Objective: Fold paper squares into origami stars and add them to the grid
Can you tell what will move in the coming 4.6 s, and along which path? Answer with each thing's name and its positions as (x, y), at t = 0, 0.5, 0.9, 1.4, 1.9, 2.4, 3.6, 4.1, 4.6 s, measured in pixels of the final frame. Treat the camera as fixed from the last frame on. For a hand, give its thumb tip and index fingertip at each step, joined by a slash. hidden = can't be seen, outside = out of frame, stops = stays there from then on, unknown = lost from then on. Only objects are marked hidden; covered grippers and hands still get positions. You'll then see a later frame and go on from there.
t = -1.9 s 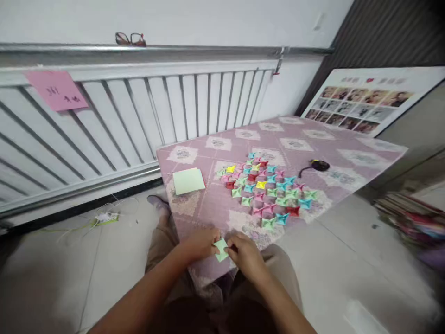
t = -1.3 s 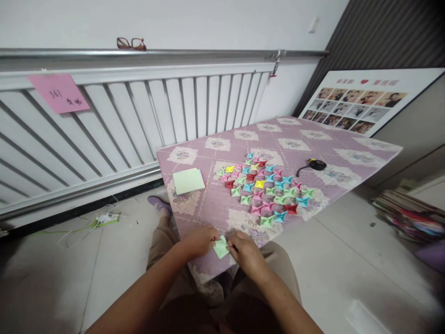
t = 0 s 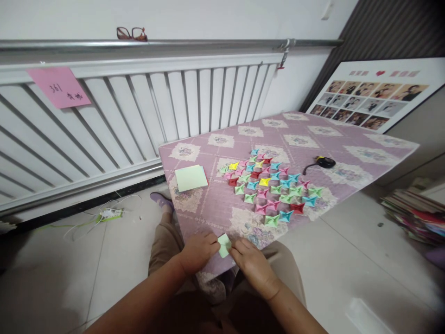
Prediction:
left hand: (216, 248)/(215, 250) (214, 253)/(220, 247) (214, 250)/(218, 247) (216, 242)/(214, 243) (215, 246)/(213, 248) (220, 253)/(222, 247) (218, 258)/(221, 250) unknown

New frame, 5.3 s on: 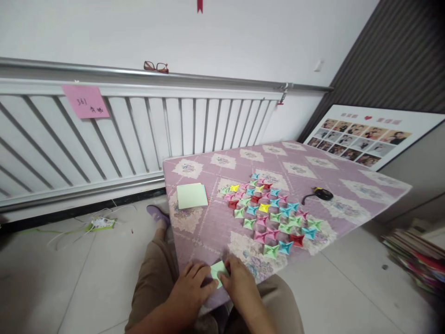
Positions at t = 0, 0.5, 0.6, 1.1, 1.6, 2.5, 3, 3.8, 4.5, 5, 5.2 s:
left hand: (211, 296)/(218, 282) (213, 272)/(216, 269) (214, 271)/(215, 273) (212, 275)/(208, 278) (207, 284)/(207, 285) (207, 273)/(204, 277) (207, 272)/(203, 274) (211, 276)/(215, 275) (212, 276)/(216, 274) unknown
right hand: (228, 273)/(225, 269) (226, 277)/(223, 265) (227, 278)/(224, 268) (228, 280)/(221, 280) (223, 288)/(218, 284) (223, 276)/(225, 284) (222, 274)/(225, 284) (223, 275)/(225, 280) (230, 294)/(221, 282) (212, 294)/(210, 281) (209, 294)/(210, 280)

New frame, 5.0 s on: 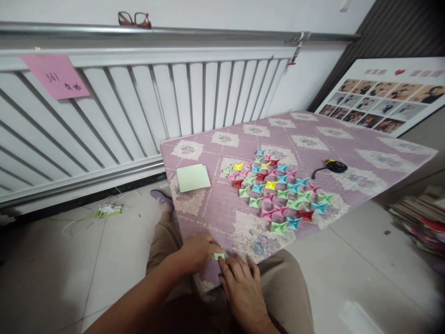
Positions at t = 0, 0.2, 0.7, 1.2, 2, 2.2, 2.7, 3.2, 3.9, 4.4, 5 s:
light green folded origami paper: (219, 256) (219, 255) (220, 258) (218, 256) (220, 252) (220, 251) (220, 248) (222, 251) (225, 246) (227, 266) (226, 266)
right hand: (221, 271)/(218, 260) (217, 271)/(218, 259) (231, 278)/(224, 263) (225, 261)/(221, 256) (228, 257)/(225, 259) (229, 257)/(226, 258) (228, 255)/(226, 256) (228, 250)/(225, 255) (231, 247)/(227, 247) (234, 262)/(231, 266) (231, 278)/(228, 284)

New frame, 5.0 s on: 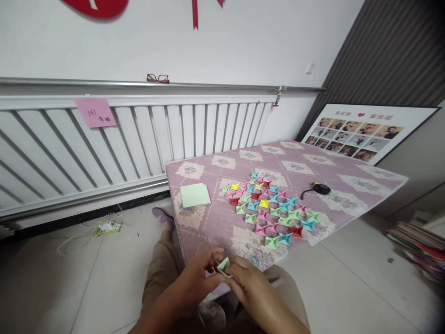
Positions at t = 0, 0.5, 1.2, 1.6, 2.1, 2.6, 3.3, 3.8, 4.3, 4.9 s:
left hand: (222, 276)/(226, 262) (227, 269)/(228, 272) (229, 274)/(228, 285) (231, 276)/(229, 284) (221, 263)/(217, 274) (222, 271)/(219, 281) (219, 269)/(212, 276) (218, 266)/(216, 273) (217, 262)/(218, 264) (215, 258)/(218, 258)
right hand: (227, 278)/(224, 283) (229, 267)/(233, 272) (232, 260)/(232, 269) (232, 259)/(232, 273) (225, 260)/(227, 275) (228, 257)/(228, 270) (224, 258)/(225, 270) (223, 261)/(224, 271) (225, 261)/(227, 268) (228, 259)/(222, 255)

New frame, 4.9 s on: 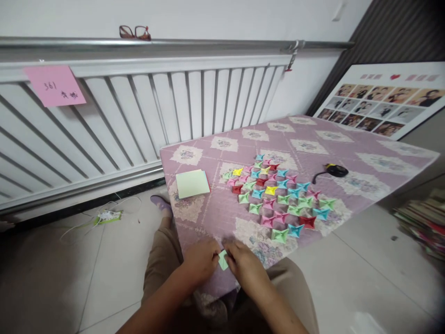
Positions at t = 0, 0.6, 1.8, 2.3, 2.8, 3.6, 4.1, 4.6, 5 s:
left hand: (215, 256)/(219, 256) (226, 288)/(226, 265) (225, 289)/(225, 266) (216, 256)/(219, 256) (218, 255)/(220, 255) (217, 260)/(218, 263) (217, 266)/(221, 261) (217, 272)/(225, 262) (218, 272)/(225, 261)
right hand: (230, 257)/(223, 252) (230, 256)/(224, 254) (226, 254)/(222, 254) (226, 256)/(221, 256) (232, 258)/(230, 262) (230, 262)/(230, 268) (232, 268)/(225, 263) (238, 274)/(227, 260) (235, 275)/(227, 262)

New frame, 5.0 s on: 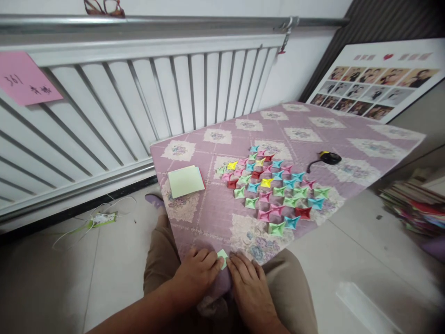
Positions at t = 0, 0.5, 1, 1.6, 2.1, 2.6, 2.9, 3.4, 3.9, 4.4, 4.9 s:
left hand: (216, 271)/(223, 258) (214, 269)/(219, 256) (212, 262)/(218, 256) (216, 257)/(218, 252) (218, 257)/(220, 258) (220, 262)/(220, 267) (220, 269)/(220, 272) (219, 269)/(222, 273) (218, 267)/(220, 273) (218, 267)/(219, 271) (216, 263)/(215, 269)
right hand: (234, 272)/(225, 259) (226, 276)/(221, 260) (222, 272)/(221, 260) (229, 258)/(226, 248) (229, 259)/(226, 259) (230, 264)/(227, 267) (230, 271)/(224, 270) (232, 267)/(229, 270) (230, 266)/(229, 270) (226, 267)/(226, 270) (230, 264)/(230, 268)

